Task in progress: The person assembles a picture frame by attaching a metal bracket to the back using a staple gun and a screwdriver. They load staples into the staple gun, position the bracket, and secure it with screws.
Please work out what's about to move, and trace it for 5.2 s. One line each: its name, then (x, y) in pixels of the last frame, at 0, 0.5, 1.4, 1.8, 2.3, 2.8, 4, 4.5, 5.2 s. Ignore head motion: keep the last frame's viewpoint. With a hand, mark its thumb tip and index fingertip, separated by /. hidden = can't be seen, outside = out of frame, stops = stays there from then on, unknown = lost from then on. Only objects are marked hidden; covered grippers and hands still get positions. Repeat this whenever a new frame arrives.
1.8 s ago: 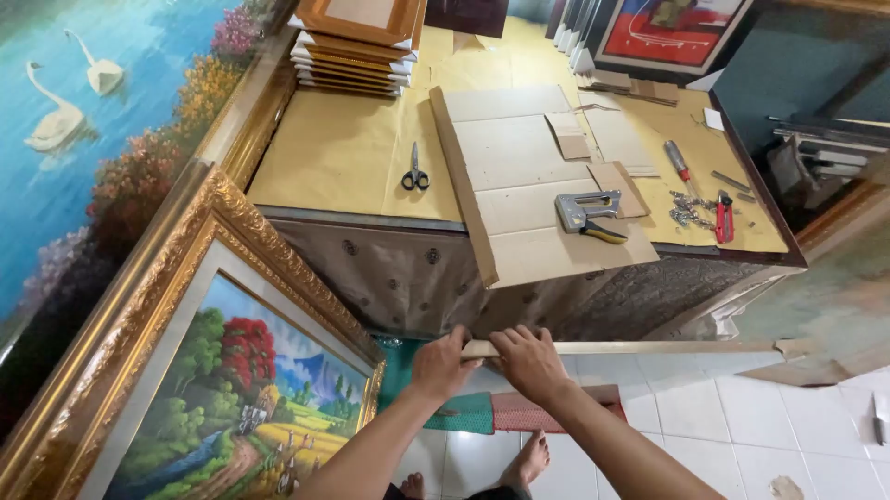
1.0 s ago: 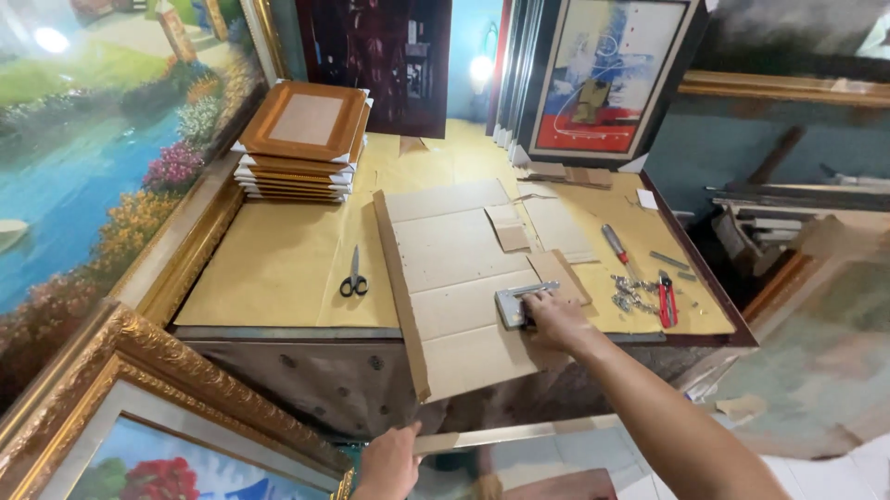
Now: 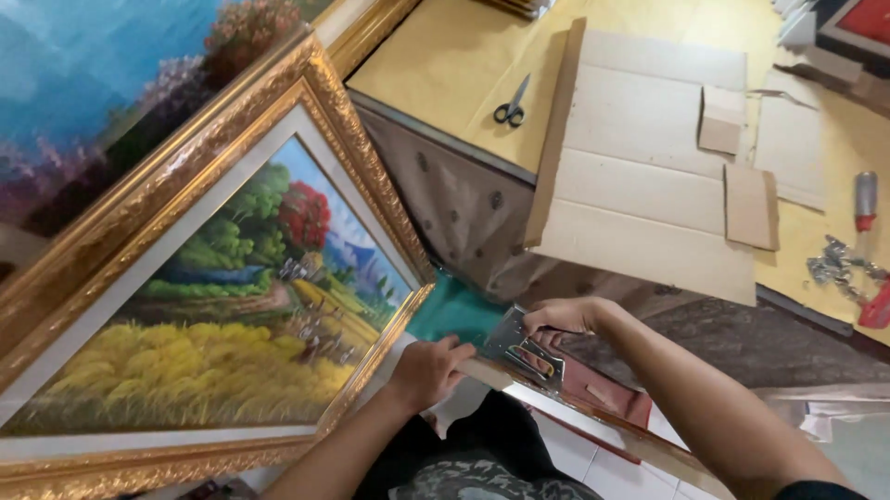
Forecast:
metal staple gun: (526, 350) (480, 392) (491, 398) (485, 340) (463, 314) (464, 308) (489, 338) (490, 385) (482, 389)
large wooden picture frame with cardboard corners: (598, 429) (562, 488) (573, 488) (559, 444) (583, 416) (585, 412) (554, 442) (559, 449) (547, 458)
left hand: (460, 375)/(473, 354) (427, 426)/(449, 405) (436, 416)/(453, 394) (447, 390)/(450, 354) (443, 349)/(443, 342) (449, 322)/(451, 323) (431, 357)/(456, 366) (415, 384)/(441, 389) (405, 407)/(431, 410)
right hand: (525, 335)/(527, 336) (480, 395)/(510, 410) (475, 392)/(494, 396) (478, 374)/(492, 344) (437, 337)/(471, 325) (441, 324)/(477, 317) (483, 348)/(484, 337) (476, 350)/(485, 381) (490, 381)/(480, 383)

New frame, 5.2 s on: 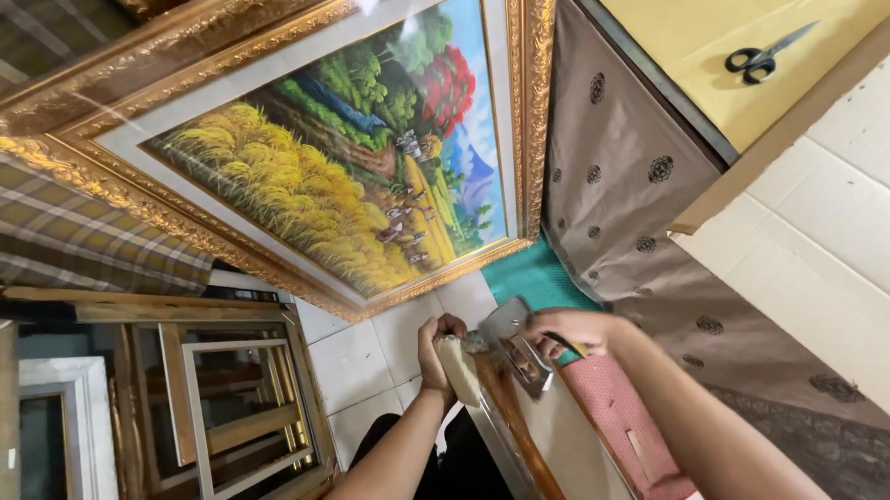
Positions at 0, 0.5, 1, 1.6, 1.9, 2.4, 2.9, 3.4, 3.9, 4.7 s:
metal staple gun: (520, 346) (501, 358) (520, 323) (508, 352) (509, 346) (502, 346) (516, 320) (622, 289) outside outside
large wooden picture frame with cardboard corners: (549, 451) (546, 460) (553, 452) (542, 455) (543, 460) (539, 458) (587, 477) stops
left hand: (435, 315)/(458, 333) (426, 317)/(441, 316) (438, 308)/(450, 308) (429, 315)/(440, 312) (429, 318)/(440, 313) (428, 319)/(435, 313) (421, 303)/(434, 306) (602, 310)/(626, 271) (862, 455)/outside (843, 423)/outside
right hand: (534, 344)/(522, 341) (492, 321)/(505, 346) (511, 325)/(522, 336) (486, 322)/(500, 356) (488, 319)/(503, 350) (490, 317)/(500, 343) (526, 343)/(518, 337) (630, 351)/(645, 319) outside (885, 442)/outside

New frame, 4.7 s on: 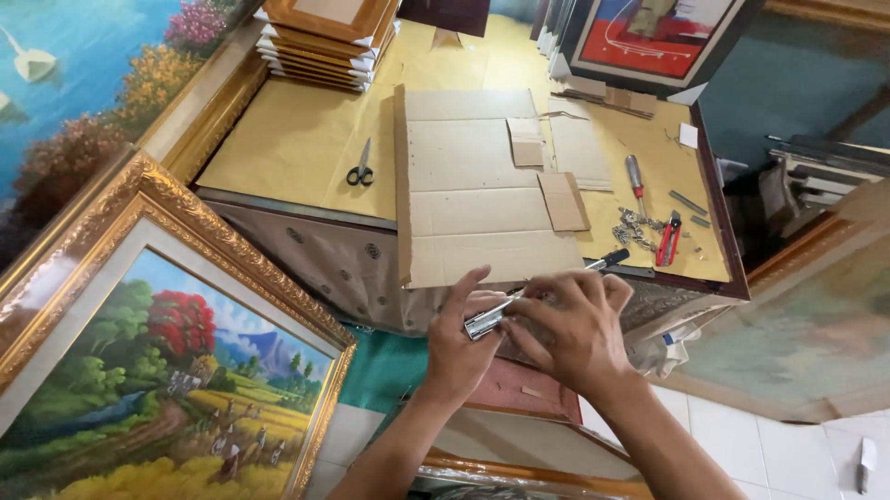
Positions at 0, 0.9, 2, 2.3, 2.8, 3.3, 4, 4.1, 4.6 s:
metal staple gun: (509, 310) (536, 318) (626, 312) (644, 299) (649, 277) (652, 256) (655, 265) (655, 266) (663, 265)
left hand: (505, 327)/(489, 267) (535, 332)/(511, 275) (626, 322)/(619, 271) (647, 306)/(635, 261) (649, 286)/(640, 238) (637, 264)/(633, 221) (645, 276)/(636, 225) (646, 277)/(637, 228) (651, 279)/(644, 228)
right hand: (510, 326)/(509, 308) (553, 347)/(538, 321) (650, 328)/(635, 310) (687, 301)/(662, 291) (672, 288)/(669, 277) (663, 280)/(657, 259) (692, 275)/(656, 268) (697, 277)/(656, 267) (718, 285)/(693, 260)

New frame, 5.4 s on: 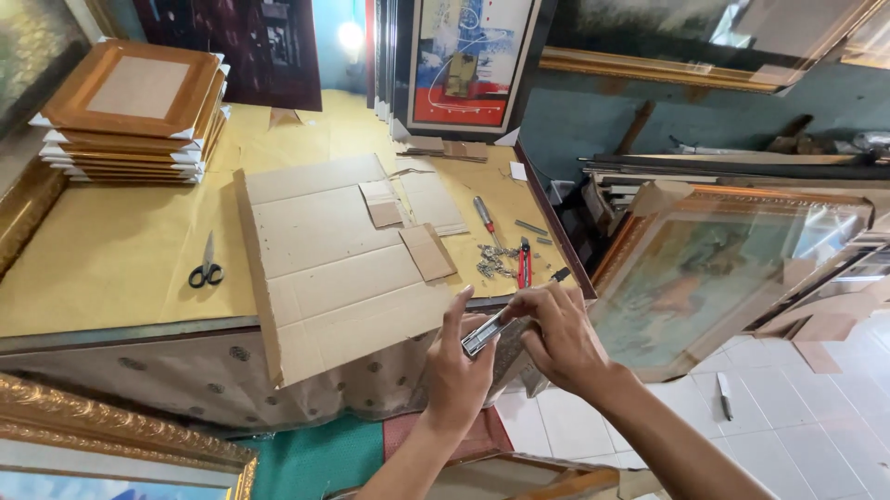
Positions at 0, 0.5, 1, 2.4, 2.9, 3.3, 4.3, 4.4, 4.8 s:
metal staple gun: (495, 326) (525, 308) (567, 281) (590, 277) (593, 275) (554, 272) (563, 280) (560, 283) (547, 292)
left hand: (499, 336)/(469, 292) (525, 321)/(493, 278) (571, 282)/(549, 249) (598, 280)/(582, 245) (591, 286)/(571, 248) (556, 281)/(528, 251) (563, 288)/(544, 250) (562, 291)/(544, 253) (550, 299)/(528, 260)
right hand: (534, 330)/(512, 310) (610, 268)/(610, 250) (584, 281)/(582, 271) (604, 277)/(599, 272) (646, 234)/(640, 234) (580, 256)/(574, 258) (576, 278)/(575, 269) (572, 284)/(569, 274) (562, 292)/(557, 278)

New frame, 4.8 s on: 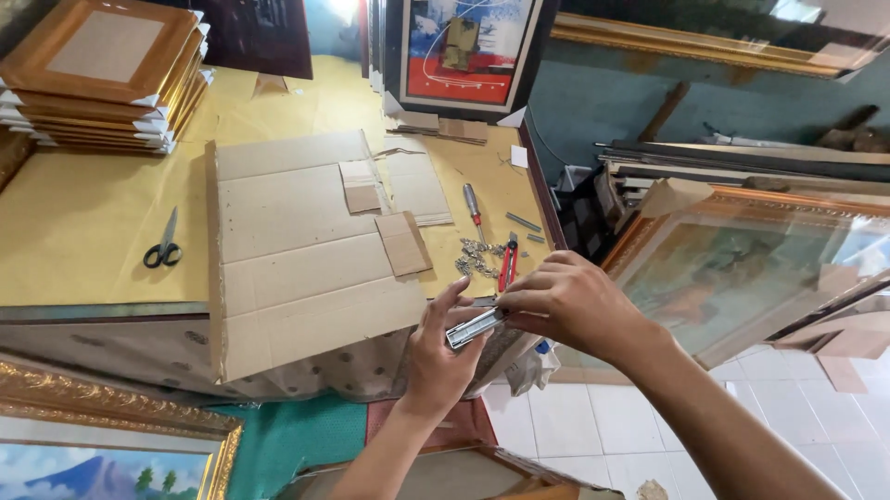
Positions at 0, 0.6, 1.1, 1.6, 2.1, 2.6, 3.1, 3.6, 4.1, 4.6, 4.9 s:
metal staple gun: (485, 322) (481, 318) (478, 320) (475, 321) (468, 317) (469, 316) (452, 319) (454, 316) (457, 314) (488, 310) (490, 320)
left hand: (492, 329)/(465, 283) (481, 331)/(447, 278) (478, 331)/(442, 279) (475, 335)/(436, 278) (469, 330)/(434, 281) (475, 326)/(439, 275) (459, 326)/(432, 272) (447, 328)/(429, 275) (456, 327)/(433, 273) (484, 329)/(444, 267) (485, 336)/(447, 273)
right hand: (503, 324)/(499, 307) (588, 229)/(555, 219) (563, 243)/(545, 222) (565, 277)/(529, 238) (571, 244)/(581, 217) (544, 239)/(511, 237) (457, 328)/(447, 313) (448, 343)/(428, 329) (448, 339)/(428, 331) (565, 223)/(493, 243) (547, 246)/(505, 307)

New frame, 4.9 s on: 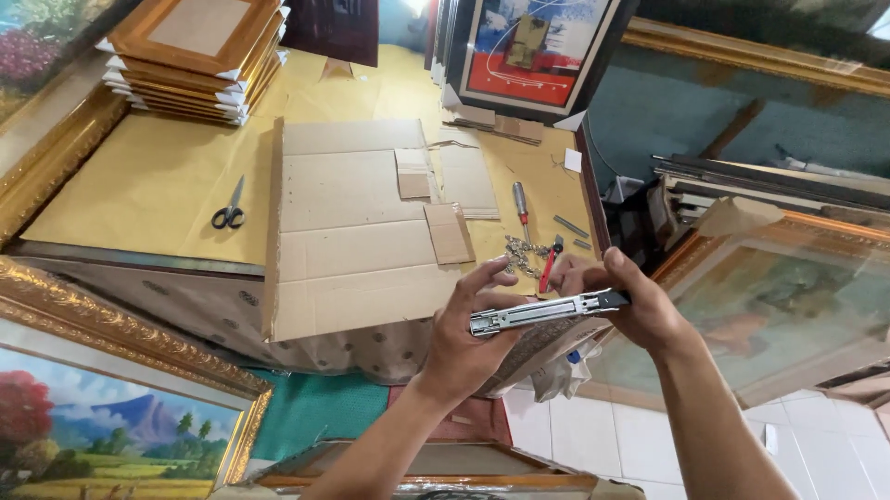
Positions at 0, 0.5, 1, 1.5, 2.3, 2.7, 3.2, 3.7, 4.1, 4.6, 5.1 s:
metal staple gun: (542, 311) (551, 323) (550, 319) (452, 296) (359, 385) (360, 372) (371, 326) (462, 312) (476, 323) (474, 317) (474, 297)
left hand: (536, 325)/(507, 259) (543, 334)/(519, 266) (537, 333)/(511, 259) (453, 313)/(405, 260) (158, 436)/(127, 455) (205, 434)/(203, 427) (393, 359)/(367, 314) (474, 340)/(469, 309) (497, 351)/(498, 319) (480, 343)/(487, 311) (481, 321)/(476, 298)
right hand: (609, 245)/(556, 302) (626, 270)/(590, 325) (671, 276)/(585, 324) (447, 349)/(453, 337) (335, 389)/(354, 392) (372, 391)/(355, 376) (428, 278)/(423, 270) (590, 230)/(592, 242) (519, 307)/(518, 298) (452, 341)/(454, 327) (569, 255)/(573, 255)

